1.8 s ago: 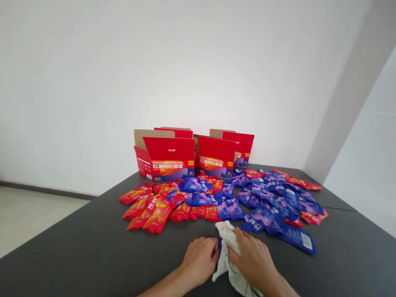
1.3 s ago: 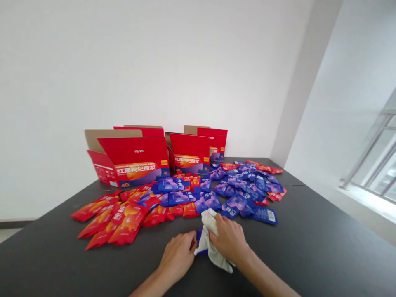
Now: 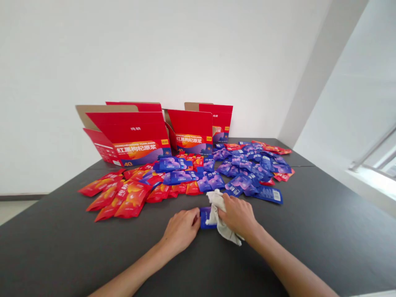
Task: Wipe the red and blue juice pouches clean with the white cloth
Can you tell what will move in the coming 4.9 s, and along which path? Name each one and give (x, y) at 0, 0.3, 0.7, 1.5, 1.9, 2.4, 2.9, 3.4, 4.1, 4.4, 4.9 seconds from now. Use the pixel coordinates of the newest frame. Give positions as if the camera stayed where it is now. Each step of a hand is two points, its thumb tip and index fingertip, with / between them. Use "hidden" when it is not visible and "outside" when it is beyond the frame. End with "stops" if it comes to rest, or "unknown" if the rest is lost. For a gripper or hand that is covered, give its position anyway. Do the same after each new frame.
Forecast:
white cloth: (222, 217) (212, 219) (238, 203) (233, 208) (232, 207) (230, 207) (235, 204) (243, 203) (219, 215) (213, 220) (221, 212)
blue juice pouch: (209, 218) (202, 217) (179, 174) (174, 164) stops
blue juice pouch: hidden hidden hidden hidden (229, 164) (240, 170) (237, 159) (222, 218) (205, 221) (206, 221) (208, 219)
left hand: (198, 218)/(198, 224) (198, 219)/(198, 226) (166, 180)/(166, 190) (174, 161)/(175, 149) (235, 163)/(236, 157) (248, 170)/(249, 165) (239, 158)/(239, 155) (215, 238)/(223, 231) (213, 230)/(211, 202) (213, 229)/(210, 194) (212, 228)/(211, 192)
right hand: (218, 209)/(221, 203) (215, 213)/(218, 205) (237, 193)/(241, 191) (232, 199)/(237, 196) (232, 199)/(235, 195) (232, 198)/(235, 194) (237, 197)/(240, 192) (239, 195)/(243, 192) (218, 210)/(221, 202) (215, 213)/(218, 204) (218, 207)/(221, 199)

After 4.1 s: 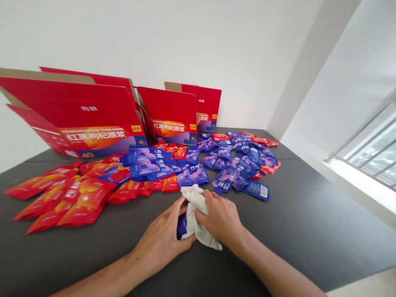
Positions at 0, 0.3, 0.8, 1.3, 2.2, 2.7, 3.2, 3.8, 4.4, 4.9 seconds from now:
white cloth: (199, 217) (192, 223) (202, 213) (189, 208) (218, 196) (204, 205) (204, 205) (203, 205) (217, 191) (209, 188)
blue juice pouch: (183, 224) (184, 224) (187, 222) (185, 218) (182, 210) (163, 176) (166, 181) (169, 187) stops
blue juice pouch: hidden hidden hidden hidden hidden (214, 160) (220, 159) (211, 156) (186, 213) (186, 213)
left hand: (192, 235)/(191, 202) (192, 234)/(190, 193) (191, 232)/(191, 191) (186, 220)/(186, 180) (174, 222)/(182, 189) (161, 184)/(163, 162) (227, 159)/(228, 152) (211, 152)/(222, 146) (177, 242)/(189, 211) (180, 232)/(182, 192)
right hand: (199, 211)/(203, 202) (195, 216)/(199, 203) (199, 207)/(203, 198) (191, 199)/(196, 190) (211, 186)/(216, 183) (205, 198)/(208, 193) (204, 199)/(207, 192) (207, 197)/(210, 191) (215, 183)/(219, 184) (209, 184)/(211, 184)

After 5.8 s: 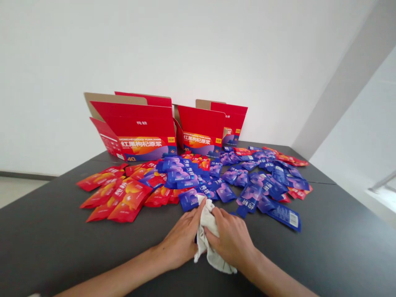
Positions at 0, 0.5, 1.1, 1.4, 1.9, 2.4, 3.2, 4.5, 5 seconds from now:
white cloth: (210, 237) (218, 227) (221, 225) (221, 225) (223, 223) (214, 232) (215, 227) (231, 218) (218, 232)
blue juice pouch: (206, 228) (204, 227) (207, 226) (204, 226) (209, 227) hidden hidden (212, 220) (206, 213)
left hand: (207, 243)/(207, 199) (211, 243)/(213, 221) (210, 241)/(212, 221) (210, 240)/(212, 220) (211, 240)/(213, 219) (211, 240)/(214, 220) (211, 239)/(212, 221) (211, 234)/(213, 216) (212, 236)/(215, 217)
right hand: (212, 225)/(215, 216) (220, 217)/(224, 212) (219, 218)/(223, 211) (219, 219)/(223, 211) (221, 219)/(225, 210) (215, 224)/(219, 213) (218, 220)/(222, 209) (226, 218)/(229, 207) (221, 224)/(222, 210)

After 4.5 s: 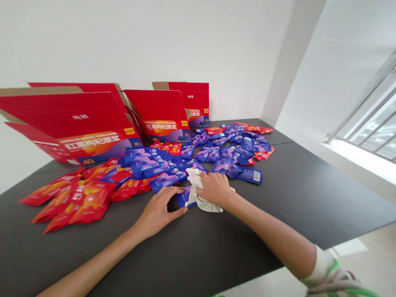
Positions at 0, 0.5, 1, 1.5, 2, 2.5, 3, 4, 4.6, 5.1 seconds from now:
white cloth: (201, 191) (189, 205) (220, 182) (218, 187) (215, 186) (214, 187) (214, 186) (226, 166) (205, 205) (190, 213)
blue juice pouch: (187, 198) (179, 194) (170, 189) (124, 162) (120, 170) stops
red juice pouch: hidden hidden (171, 150) (171, 150) (171, 150) (173, 147) (168, 147) (195, 204) (184, 207) (183, 207)
left hand: (184, 209)/(184, 194) (184, 211)/(185, 194) (154, 208)/(155, 187) (136, 167)/(127, 150) (176, 154)/(175, 148) (180, 152)/(178, 148) (181, 148)/(178, 144) (188, 220)/(196, 198) (191, 218)/(195, 200) (190, 216)/(196, 203)
right hand: (195, 193)/(198, 183) (190, 199)/(192, 187) (217, 174)/(220, 171) (213, 180)/(217, 174) (213, 179)/(217, 174) (213, 180)/(217, 175) (214, 180)/(217, 175) (224, 157)/(223, 156) (200, 200)/(202, 192) (191, 204)/(194, 195)

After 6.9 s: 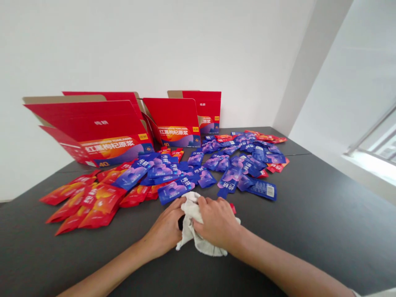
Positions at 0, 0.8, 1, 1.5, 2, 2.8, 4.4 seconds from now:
white cloth: (198, 225) (199, 226) (215, 219) (199, 223) (204, 223) (226, 207) (227, 207)
red juice pouch: (199, 218) (199, 217) (199, 217) (196, 218) (194, 219) (135, 171) (155, 161)
left hand: (196, 227)/(203, 210) (197, 230)/(203, 210) (197, 230)/(202, 209) (195, 228)/(202, 208) (196, 228)/(202, 208) (135, 181)/(127, 170) (119, 175)/(114, 179)
right hand: (198, 218)/(203, 205) (201, 222)/(203, 208) (211, 214)/(214, 203) (201, 218)/(205, 203) (206, 217)/(208, 204) (221, 197)/(224, 192) (220, 199)/(222, 195)

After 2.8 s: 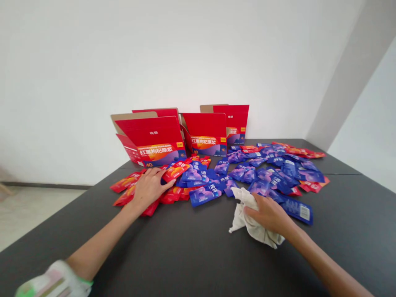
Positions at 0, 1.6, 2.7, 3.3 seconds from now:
white cloth: (252, 218) (253, 218) (247, 210) (224, 237)
red juice pouch: (176, 172) (191, 165) stops
red juice pouch: (149, 197) (149, 197) (186, 191) (209, 238)
left hand: (174, 180)/(168, 170) (162, 174)/(158, 176) (181, 186)/(183, 184) (214, 231)/(216, 227)
right hand: (247, 207)/(251, 202) (247, 209)/(248, 205) (244, 201)/(246, 199) (229, 227)/(230, 218)

